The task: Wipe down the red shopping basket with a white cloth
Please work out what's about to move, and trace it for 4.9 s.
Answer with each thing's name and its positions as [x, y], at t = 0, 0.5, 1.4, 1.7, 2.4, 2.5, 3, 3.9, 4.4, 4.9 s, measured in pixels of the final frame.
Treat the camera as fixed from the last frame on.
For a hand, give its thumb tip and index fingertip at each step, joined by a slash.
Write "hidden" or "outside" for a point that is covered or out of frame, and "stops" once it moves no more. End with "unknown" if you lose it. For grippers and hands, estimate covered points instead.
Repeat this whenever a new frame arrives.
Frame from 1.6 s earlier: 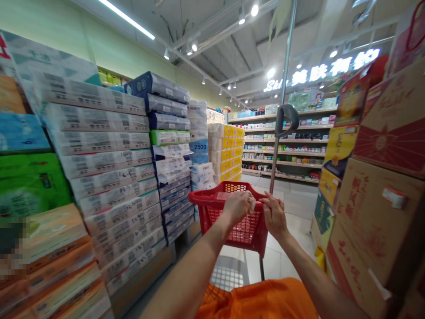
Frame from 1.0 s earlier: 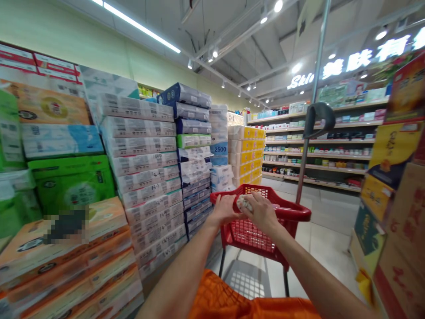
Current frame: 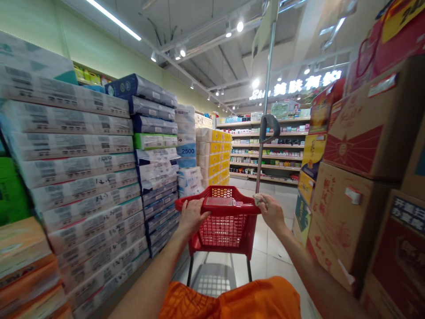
white cloth: [260, 200] [257, 202] [250, 205] [226, 207] [250, 205] [240, 205] [217, 204] [226, 202] [235, 205] [231, 204]
left hand: [209, 211]/[205, 200] [209, 211]/[207, 200] [210, 211]/[206, 200] [211, 212]/[207, 200] [213, 212]/[209, 200] [214, 212]/[210, 200] [199, 216]/[193, 201] [188, 214]/[193, 200] [205, 217]/[209, 200] [210, 219]/[212, 201]
right hand: [258, 203]/[253, 197] [256, 205]/[251, 196] [251, 206]/[248, 198] [233, 212]/[229, 202] [249, 208]/[246, 198] [241, 209]/[238, 200] [220, 209]/[216, 200] [225, 206]/[222, 197] [239, 208]/[235, 198] [240, 208]/[236, 199]

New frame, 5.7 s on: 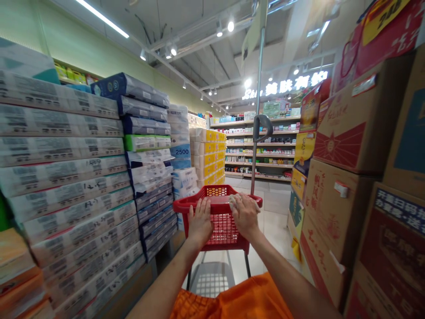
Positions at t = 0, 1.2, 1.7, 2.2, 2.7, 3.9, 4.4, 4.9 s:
red shopping cart: [217, 219] [217, 221] [220, 221] [220, 220] [215, 220] [215, 221] [208, 221] [200, 223]
white cloth: [234, 202] [228, 200] [232, 199] [234, 200] [239, 206] [254, 200] [244, 202] [227, 211]
left hand: [209, 220]/[210, 201] [193, 218]/[194, 203] [203, 222]/[203, 206] [219, 226]/[215, 204] [229, 231]/[226, 209] [223, 237]/[222, 214] [218, 239]/[218, 215] [212, 241]/[213, 217]
right hand: [235, 206]/[234, 196] [231, 204]/[228, 195] [236, 202]/[232, 194] [238, 203]/[233, 196] [247, 211]/[241, 202] [252, 204]/[250, 198] [248, 205]/[244, 199] [236, 210]/[230, 205]

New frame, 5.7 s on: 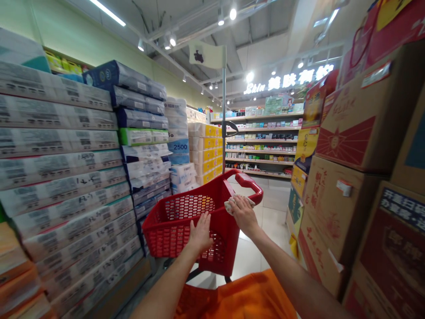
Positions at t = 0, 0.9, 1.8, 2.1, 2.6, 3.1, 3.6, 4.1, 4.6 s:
white cloth: [230, 206] [230, 206] [234, 202] [234, 208] [238, 230] [234, 237] [237, 220] [235, 227] [235, 232]
left hand: [208, 239]/[209, 215] [207, 238]/[209, 215] [206, 238]/[209, 216] [222, 226]/[219, 214] [239, 238]/[238, 237] [232, 229]/[235, 231] [218, 239]/[219, 228] [216, 246]/[218, 231] [213, 246]/[216, 224]
right hand: [238, 205]/[233, 198] [239, 205]/[233, 198] [240, 204]/[235, 197] [241, 211]/[236, 200] [243, 238]/[239, 223] [237, 250]/[230, 236] [240, 229]/[232, 223] [235, 232]/[228, 227] [237, 235]/[228, 230]

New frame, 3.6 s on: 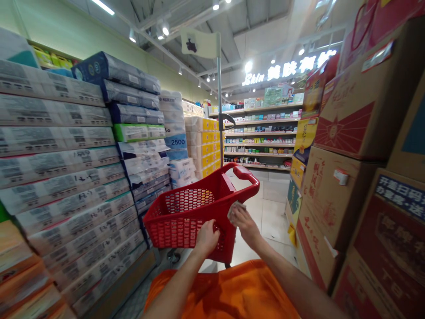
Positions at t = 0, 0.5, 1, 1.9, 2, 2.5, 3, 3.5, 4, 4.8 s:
white cloth: [234, 212] [233, 218] [233, 223] [233, 218] [231, 225] [228, 219] [218, 212] [228, 191] [227, 195] [217, 202]
left hand: [217, 230]/[217, 220] [214, 237]/[216, 223] [212, 237]/[214, 216] [210, 234]/[211, 214] [208, 235]/[209, 215] [205, 235]/[205, 216] [200, 235]/[199, 216] [198, 223]/[195, 206] [196, 229]/[198, 210] [210, 213]/[210, 201]
right hand: [238, 220]/[230, 215] [233, 223]/[226, 219] [235, 226]/[226, 221] [234, 224]/[226, 219] [232, 227]/[224, 222] [229, 224]/[222, 218] [223, 220]/[214, 213] [231, 193]/[226, 190] [230, 196]/[225, 194] [219, 204]/[216, 194]

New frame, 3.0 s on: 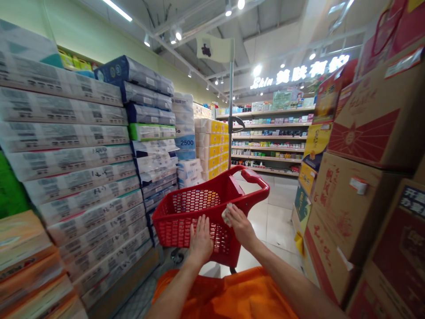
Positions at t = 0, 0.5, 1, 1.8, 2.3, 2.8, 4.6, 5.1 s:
red shopping cart: [207, 215] [207, 217] [210, 219] [211, 220] [211, 217] [214, 221] hidden hidden
white cloth: [227, 215] [238, 195] [236, 199] [227, 205] [240, 205] [234, 211] hidden hidden
left hand: [208, 237]/[208, 218] [206, 225]/[204, 207] [205, 231]/[207, 212] [219, 216]/[219, 204] [237, 205]/[238, 203] [237, 211]/[237, 208] unknown
right hand: [232, 223]/[223, 216] [241, 197]/[235, 194] [239, 199]/[234, 197] [229, 207]/[226, 197] [245, 201]/[245, 189] [244, 206]/[240, 200] unknown

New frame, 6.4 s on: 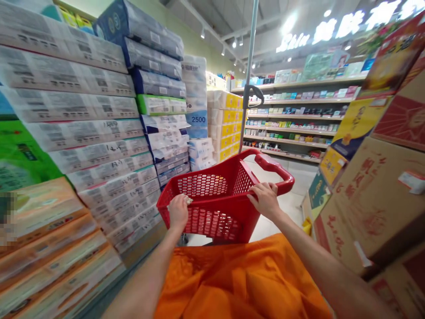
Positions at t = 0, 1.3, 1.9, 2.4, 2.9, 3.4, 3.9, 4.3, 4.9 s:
red shopping cart: [214, 201] [220, 202] [220, 200] [220, 198] [218, 195] [220, 197] [220, 199] [219, 191] [217, 199]
white cloth: [187, 200] [196, 200] [211, 202] [250, 188] [239, 188] [226, 194] [208, 194] [201, 189] [219, 199]
left hand: [189, 200]/[194, 196] [197, 201]/[200, 196] [200, 217]/[201, 200] [206, 214]/[206, 195] [200, 216]/[201, 196] [195, 217]/[196, 197] [190, 211]/[188, 196] [204, 190]/[205, 185] [215, 200]/[217, 191]
right hand: [249, 193]/[249, 192] [257, 194]/[251, 187] [214, 205]/[212, 200] [253, 191]/[248, 185] [246, 187]/[240, 182] [236, 193]/[229, 187] [212, 195]/[206, 188] [211, 199]/[207, 183] [242, 191]/[240, 184]

